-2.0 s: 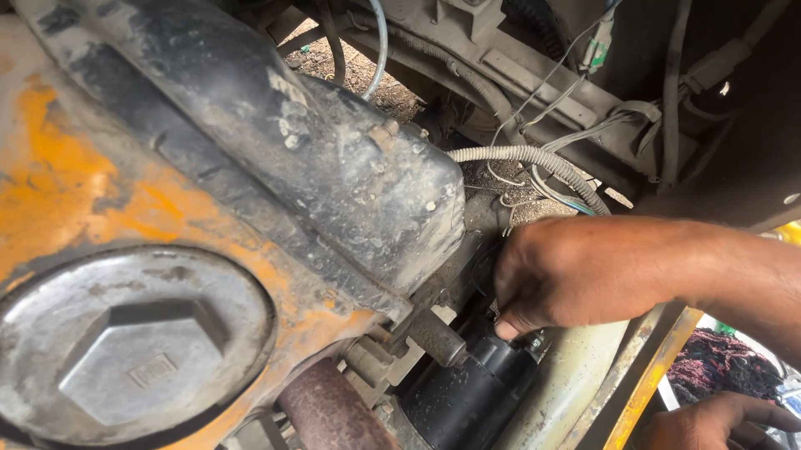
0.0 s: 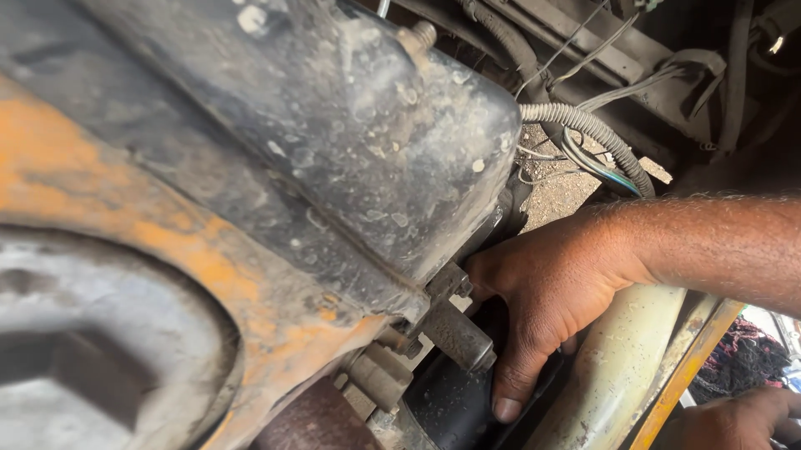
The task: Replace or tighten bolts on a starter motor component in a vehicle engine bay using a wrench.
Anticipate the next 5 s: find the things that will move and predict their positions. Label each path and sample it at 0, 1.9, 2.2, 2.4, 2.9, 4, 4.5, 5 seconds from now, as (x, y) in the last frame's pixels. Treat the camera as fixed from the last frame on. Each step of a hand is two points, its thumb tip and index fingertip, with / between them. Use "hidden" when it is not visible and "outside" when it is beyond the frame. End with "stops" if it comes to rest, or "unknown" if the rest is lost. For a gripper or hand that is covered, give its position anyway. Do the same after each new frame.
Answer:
right hand: (516, 416)/(485, 359) (531, 328)/(531, 326) (538, 333)/(541, 328) (542, 338)/(548, 333) (541, 335)/(527, 319) (546, 346)/(526, 336) (552, 338)/(525, 323) (525, 410)/(473, 292)

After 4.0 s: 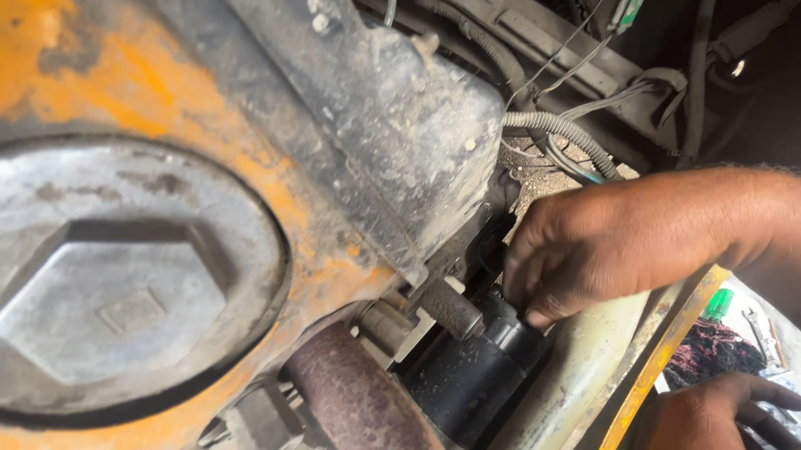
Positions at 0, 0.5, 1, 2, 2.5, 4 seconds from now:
left hand: outside/(774, 421) outside/(776, 425) outside/(786, 428) (792, 438)/(780, 417) outside/(774, 432) outside/(787, 422)
right hand: (539, 322)/(523, 317) (545, 317)/(522, 309) (521, 384)/(476, 286) (508, 395)/(482, 368) (550, 312)/(556, 296) (530, 313)/(535, 314)

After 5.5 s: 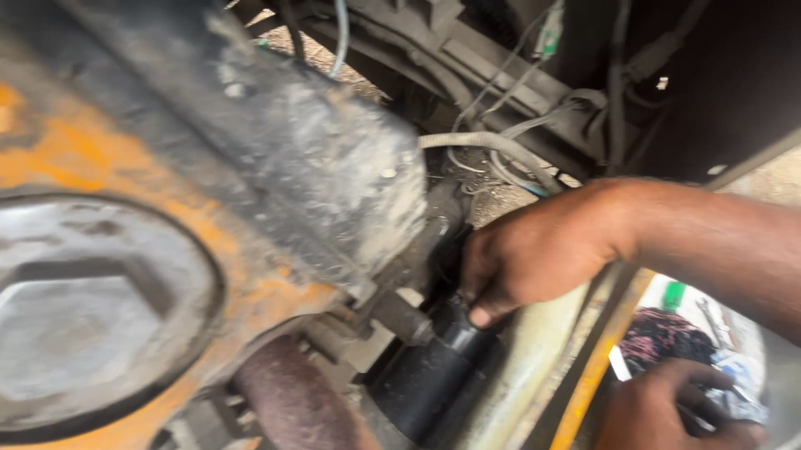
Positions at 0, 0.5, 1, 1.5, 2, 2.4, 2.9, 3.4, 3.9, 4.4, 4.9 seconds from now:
metal T-handle socket wrench: hidden (737, 403) (722, 412) (744, 404) (738, 407) (735, 407) (733, 406) (725, 395) (744, 400) (747, 395) hidden
right hand: (466, 322)/(483, 322) (484, 311)/(478, 312) (479, 312)/(469, 311) (486, 304)/(462, 298) (488, 308)/(465, 303) (483, 307)/(458, 299) (478, 305)/(456, 301) (481, 301)/(453, 291) (480, 327)/(481, 322) (464, 326)/(471, 315) (462, 325)/(459, 322)

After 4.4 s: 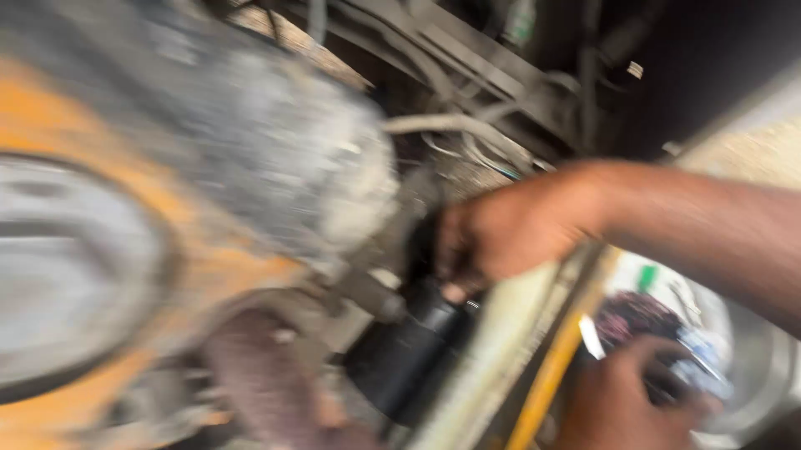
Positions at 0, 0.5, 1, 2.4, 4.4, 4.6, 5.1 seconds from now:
metal T-handle socket wrench: (707, 373) hidden hidden hidden (476, 220) (504, 241) (516, 249)
left hand: (704, 409)/(676, 364) (695, 402)/(673, 363) (695, 402)/(675, 363) (681, 399)/(669, 359) outside/(757, 443) (688, 393)/(656, 343) (559, 313)/(529, 299)
right hand: (437, 298)/(447, 289) (434, 296)/(433, 294) (505, 338)/(468, 305) (792, 343)/(777, 341) (468, 250)/(474, 228) (477, 245)/(482, 237) (517, 252)/(497, 238)

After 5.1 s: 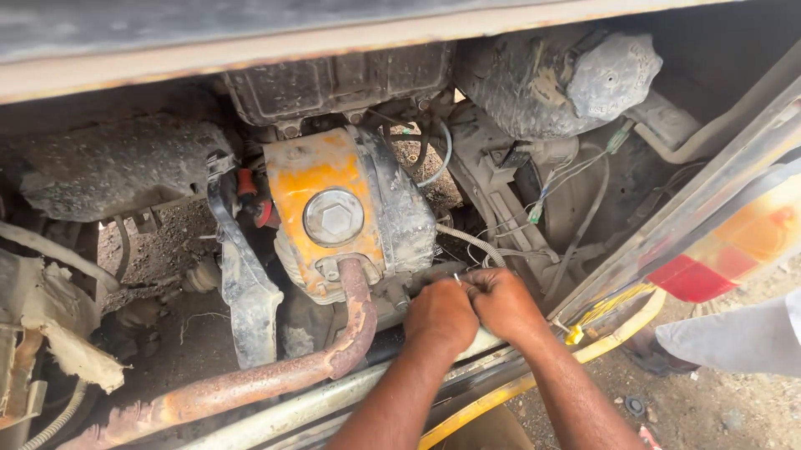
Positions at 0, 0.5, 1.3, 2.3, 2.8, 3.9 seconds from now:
metal T-handle socket wrench: (462, 284) (462, 285) (446, 266) (462, 280) (477, 283) (490, 310)
left hand: (462, 299)/(459, 302) (458, 309)/(454, 303) (454, 315)/(452, 309) (453, 317)/(450, 307) (462, 309)/(459, 303) (464, 316)/(459, 309)
right hand: (463, 287)/(460, 284) (456, 284)/(461, 293) (443, 269)/(454, 260) (469, 293)/(470, 283) (471, 307)/(476, 286) (485, 319)/(483, 301)

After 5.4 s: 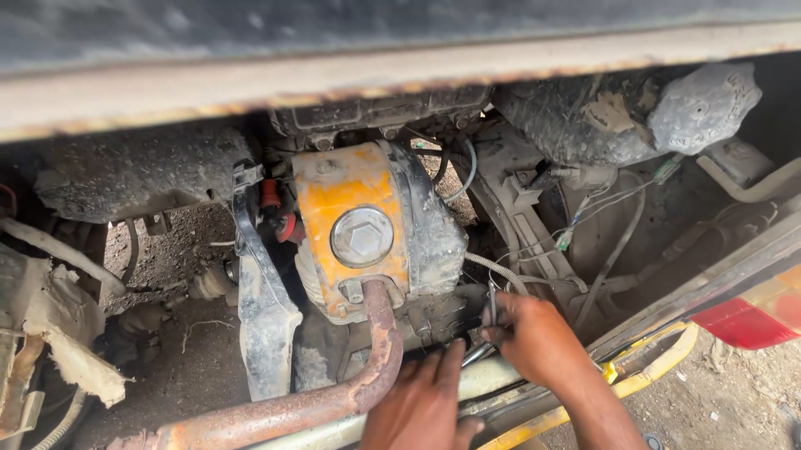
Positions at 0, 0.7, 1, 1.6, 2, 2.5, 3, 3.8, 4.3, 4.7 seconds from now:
metal T-handle socket wrench: (489, 328) (500, 337) (503, 342) (487, 341) (490, 339) (496, 342) (475, 304) (473, 309) (514, 336) (481, 305)
left hand: (469, 419)/(449, 337) (459, 430)/(461, 335) (460, 428)/(462, 335) (466, 433)/(460, 325) (476, 432)/(460, 342) (480, 434)/(464, 383) (482, 430)/(460, 383) (489, 423)/(462, 377) (491, 419)/(462, 378) (493, 417)/(464, 378)
right hand: (489, 335)/(493, 324) (494, 342)/(503, 337) (519, 352)/(500, 339) (505, 342)/(492, 342) (501, 342)/(492, 333) (502, 347)/(489, 331) (477, 322)/(483, 307) (479, 319)/(483, 313) (506, 342)/(507, 337) (483, 324)/(493, 317)

